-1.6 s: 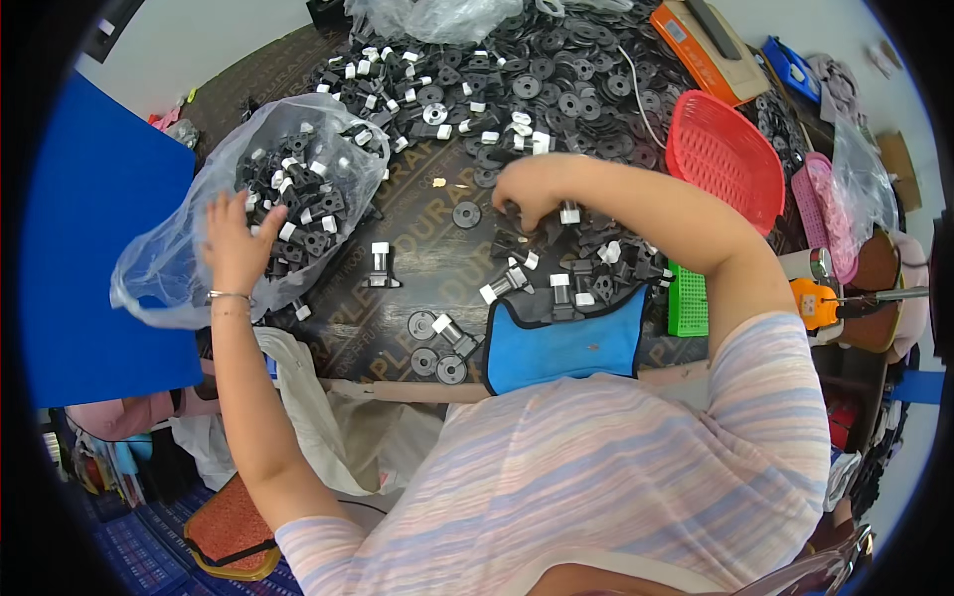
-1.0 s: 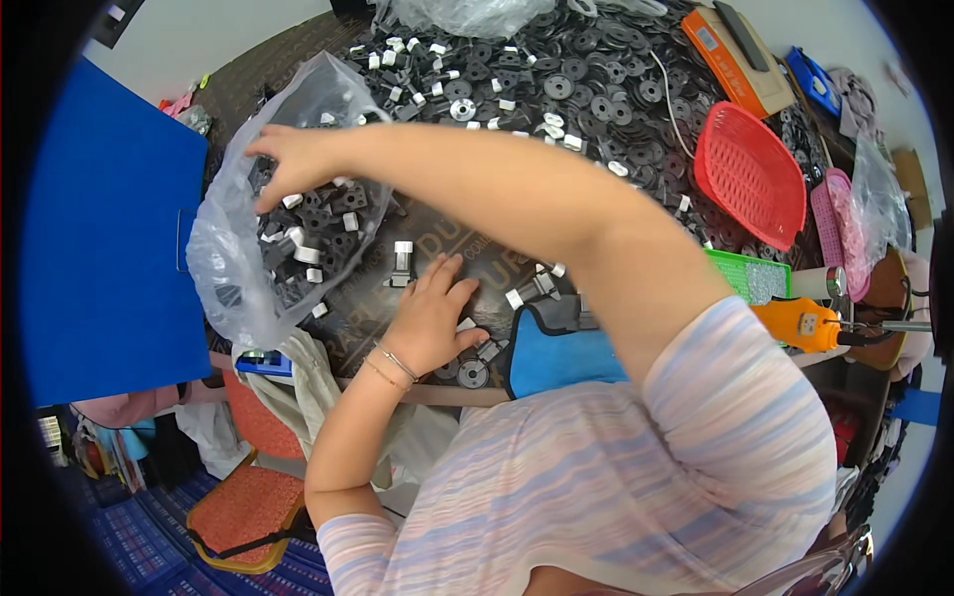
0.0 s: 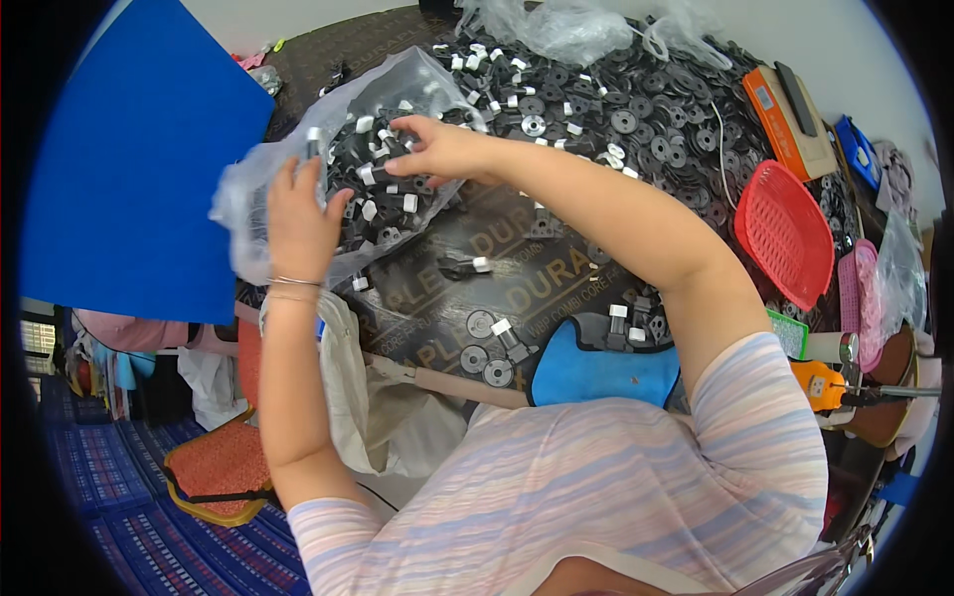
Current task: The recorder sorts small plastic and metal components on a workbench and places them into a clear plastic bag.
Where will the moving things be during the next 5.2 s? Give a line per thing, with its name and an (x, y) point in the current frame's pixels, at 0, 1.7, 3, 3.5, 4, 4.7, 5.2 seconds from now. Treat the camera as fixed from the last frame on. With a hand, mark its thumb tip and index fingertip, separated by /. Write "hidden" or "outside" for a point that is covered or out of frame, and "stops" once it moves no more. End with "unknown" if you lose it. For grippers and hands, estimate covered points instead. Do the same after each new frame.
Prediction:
clear plastic bag of parts: (355, 171) (288, 74) (442, 134) (379, 122) (287, 60) (369, 123) (406, 123)
right hand: (393, 179)/(397, 144) outside (555, 202)/(541, 179) (412, 78)/(412, 64) outside (424, 160)/(427, 127) (528, 192)/(506, 162)

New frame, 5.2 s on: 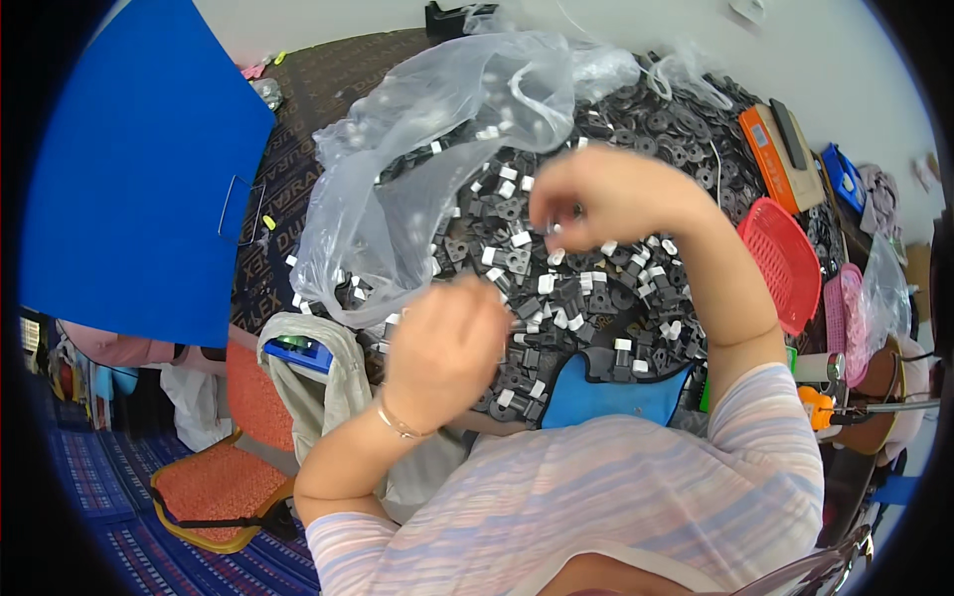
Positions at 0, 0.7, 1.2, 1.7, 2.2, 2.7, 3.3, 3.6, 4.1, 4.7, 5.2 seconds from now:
double handful of black and white plastic parts: hidden (491, 265) (527, 197) (423, 188) hidden hidden hidden hidden hidden hidden hidden
left hand: (487, 321)/(483, 275) (496, 282)/(472, 234) (545, 233)/(498, 161) (384, 225)/(372, 188) (363, 158)/(318, 118) (348, 154)/(297, 115) (455, 305)/(459, 277) (504, 315)/(482, 245) (495, 301)/(495, 281) (449, 249)/(440, 199) (492, 400)/(498, 317)
right hand: (554, 234)/(533, 201) (518, 294)/(486, 235) (571, 216)/(521, 180) (463, 181)/(438, 129) (448, 194)/(434, 189) (427, 218)/(391, 204) (539, 190)/(521, 176) (514, 283)/(484, 238) (515, 240)/(486, 221) (554, 302)/(504, 259) (555, 313)/(495, 283)

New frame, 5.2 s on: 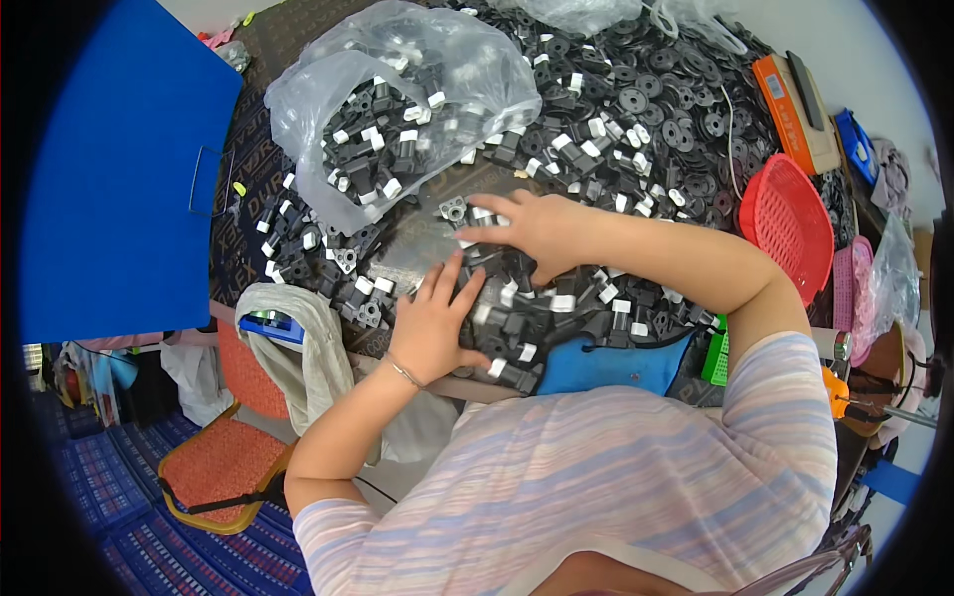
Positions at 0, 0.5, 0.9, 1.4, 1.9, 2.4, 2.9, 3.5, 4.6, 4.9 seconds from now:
clear plastic bag of parts: (396, 110) (396, 110) (396, 110) (396, 110) (396, 110) (396, 110) (343, 80) (339, 103) (361, 112) (349, 115)
small handful of black and white plastic parts: (480, 218) (509, 198) hidden hidden hidden hidden hidden hidden hidden hidden
cluster of black and white plastic parts: (298, 238) (298, 238) (298, 238) (298, 238) (298, 238) (298, 238) (298, 238) (298, 238) (293, 232) (369, 245)
left hand: (477, 362)/(480, 272) (488, 283)/(480, 268) (398, 103)/(382, 114) (442, 199)/(427, 181) (472, 236)/(476, 223) (359, 175)/(301, 146) (243, 237)/(197, 180) (257, 222)/(274, 214) (500, 259)/(368, 106) (459, 251)/(328, 115)
right hand: (543, 267)/(474, 236) (517, 223)/(489, 203) (349, 81)/(359, 70) (478, 221)/(445, 133) (509, 203)/(473, 174) (455, 174)/(424, 161) (362, 144)/(349, 134) (457, 123)/(440, 98) (291, 279)/(271, 259) (394, 287)/(356, 285)

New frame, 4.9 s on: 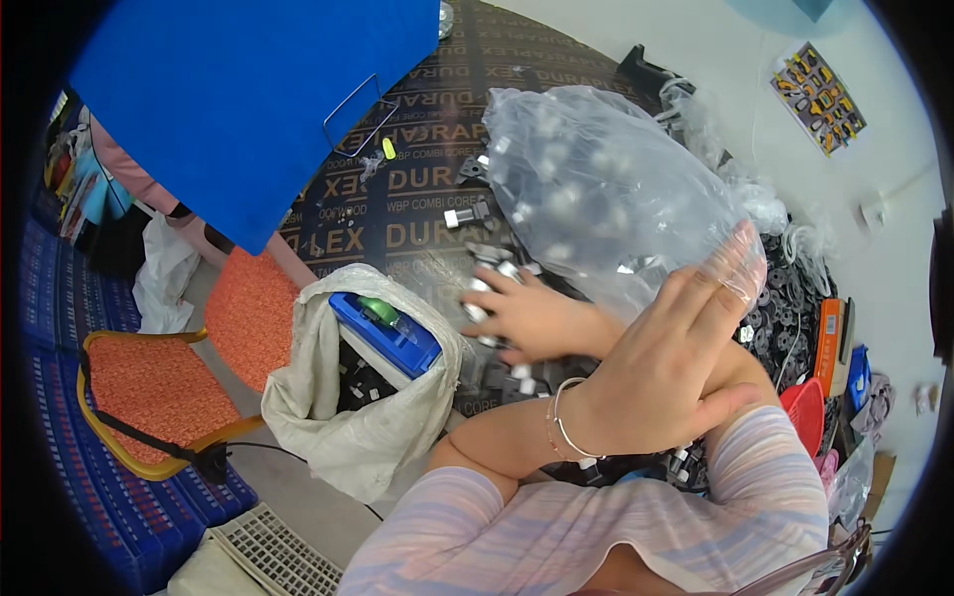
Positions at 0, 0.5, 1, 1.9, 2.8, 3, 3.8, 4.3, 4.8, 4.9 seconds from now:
clear plastic bag of parts: (614, 194) (638, 198) (637, 185) (704, 220) (710, 228) (713, 228) (727, 243) (710, 231) stops
left hand: (733, 390)/(756, 261) (743, 416)/(787, 280) (746, 395)/(782, 268) (669, 290)/(599, 137) (637, 305)/(578, 123) (615, 299)/(589, 133) (691, 348)/(628, 156) (578, 316)/(580, 131) (622, 301)/(598, 138) (631, 312)/(581, 136)
right hand: (507, 353)/(469, 329) (447, 215)/(458, 171) (462, 240)/(459, 196) (625, 352)/(635, 315) (623, 361)/(621, 307) (576, 345)/(593, 275) (609, 203)/(603, 165) (623, 304)/(643, 243) (628, 325)/(630, 295) (645, 322)/(640, 306)

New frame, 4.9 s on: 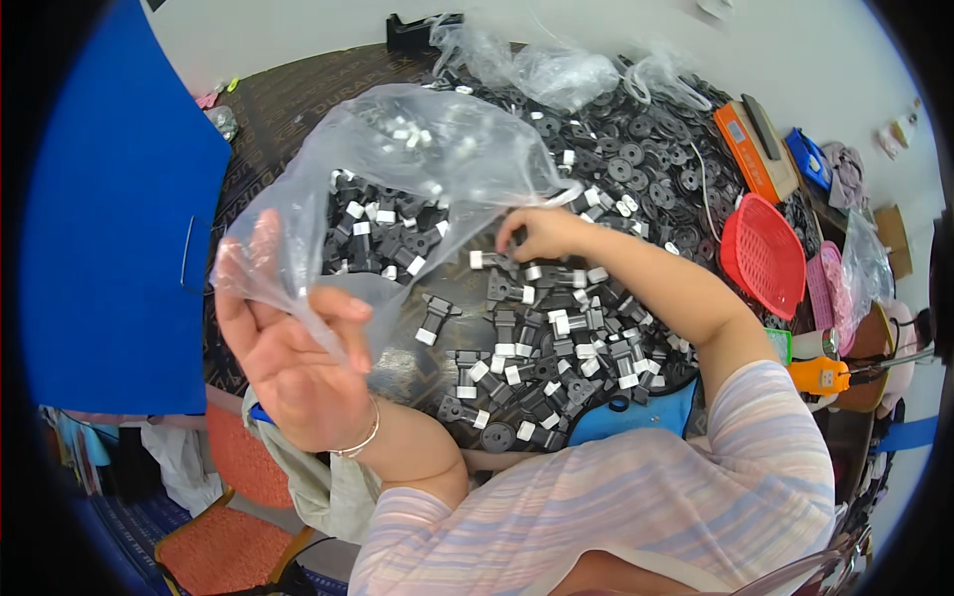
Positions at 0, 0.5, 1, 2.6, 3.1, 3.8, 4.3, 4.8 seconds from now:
clear plastic bag of parts: (391, 201) (365, 204) (383, 212) (355, 169) (379, 179) stops
handful of black and white plastic parts: hidden hidden hidden hidden (567, 212) (539, 200) (528, 258) hidden
left hand: (275, 375)/(221, 247) (281, 373)/(242, 234) (266, 371)/(222, 327) (264, 234)/(267, 147) (490, 424)/(462, 360) (508, 323)/(476, 306) (497, 288)/(484, 271) (520, 312)/(515, 297)
right hand: (515, 266)/(504, 253) (374, 249)/(356, 229) (487, 319)/(463, 273) (457, 108)/(422, 85) (595, 232)/(555, 198) (530, 223)/(525, 197) (500, 223)/(464, 231) (563, 253)/(532, 209)

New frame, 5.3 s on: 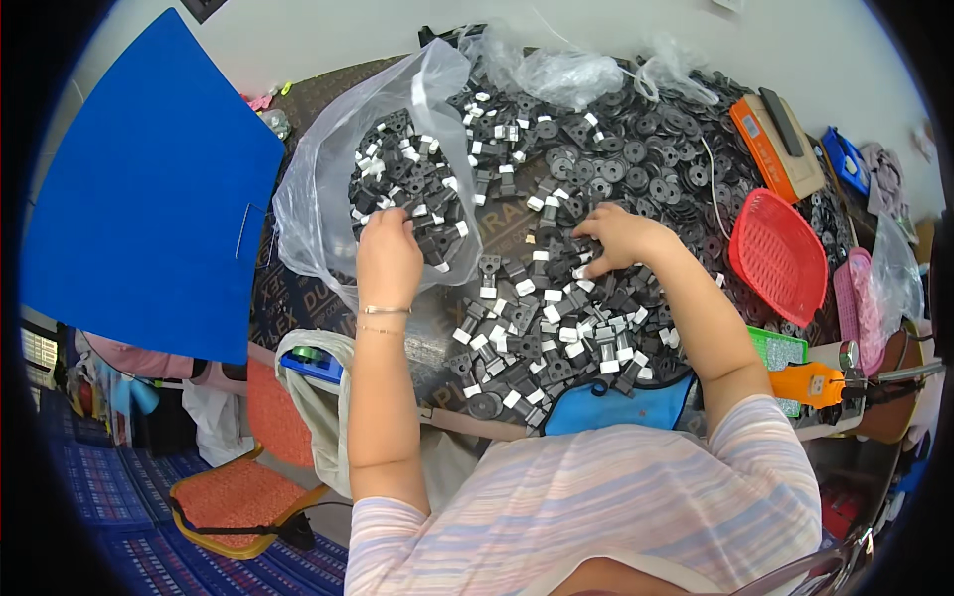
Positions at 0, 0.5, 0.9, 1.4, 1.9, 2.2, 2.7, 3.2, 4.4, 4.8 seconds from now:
handful of black and white plastic parts: (581, 250) (576, 245) (558, 247) (562, 257) (586, 232) (507, 233) (557, 256) (571, 263) hidden hidden
small handful of black and white plastic parts: hidden hidden hidden hidden hidden hidden hidden hidden (642, 280) (611, 267)
left hand: (408, 224)/(403, 218) (382, 179)/(382, 182) (383, 188)/(376, 178) (516, 146)/(514, 108) (542, 334)/(508, 259) (524, 309)/(504, 298) (548, 252)/(540, 238) (541, 259)/(526, 253) (583, 339)/(588, 280) (561, 323)/(576, 285)
right hand: (590, 279)/(577, 234) (578, 278)/(572, 238) (565, 272)/(559, 239) (559, 275)/(552, 243) (600, 198)/(566, 204) (518, 207)/(487, 206) (564, 253)/(557, 221) (589, 259)/(566, 241) (639, 249)/(609, 229) (613, 293)/(603, 240)

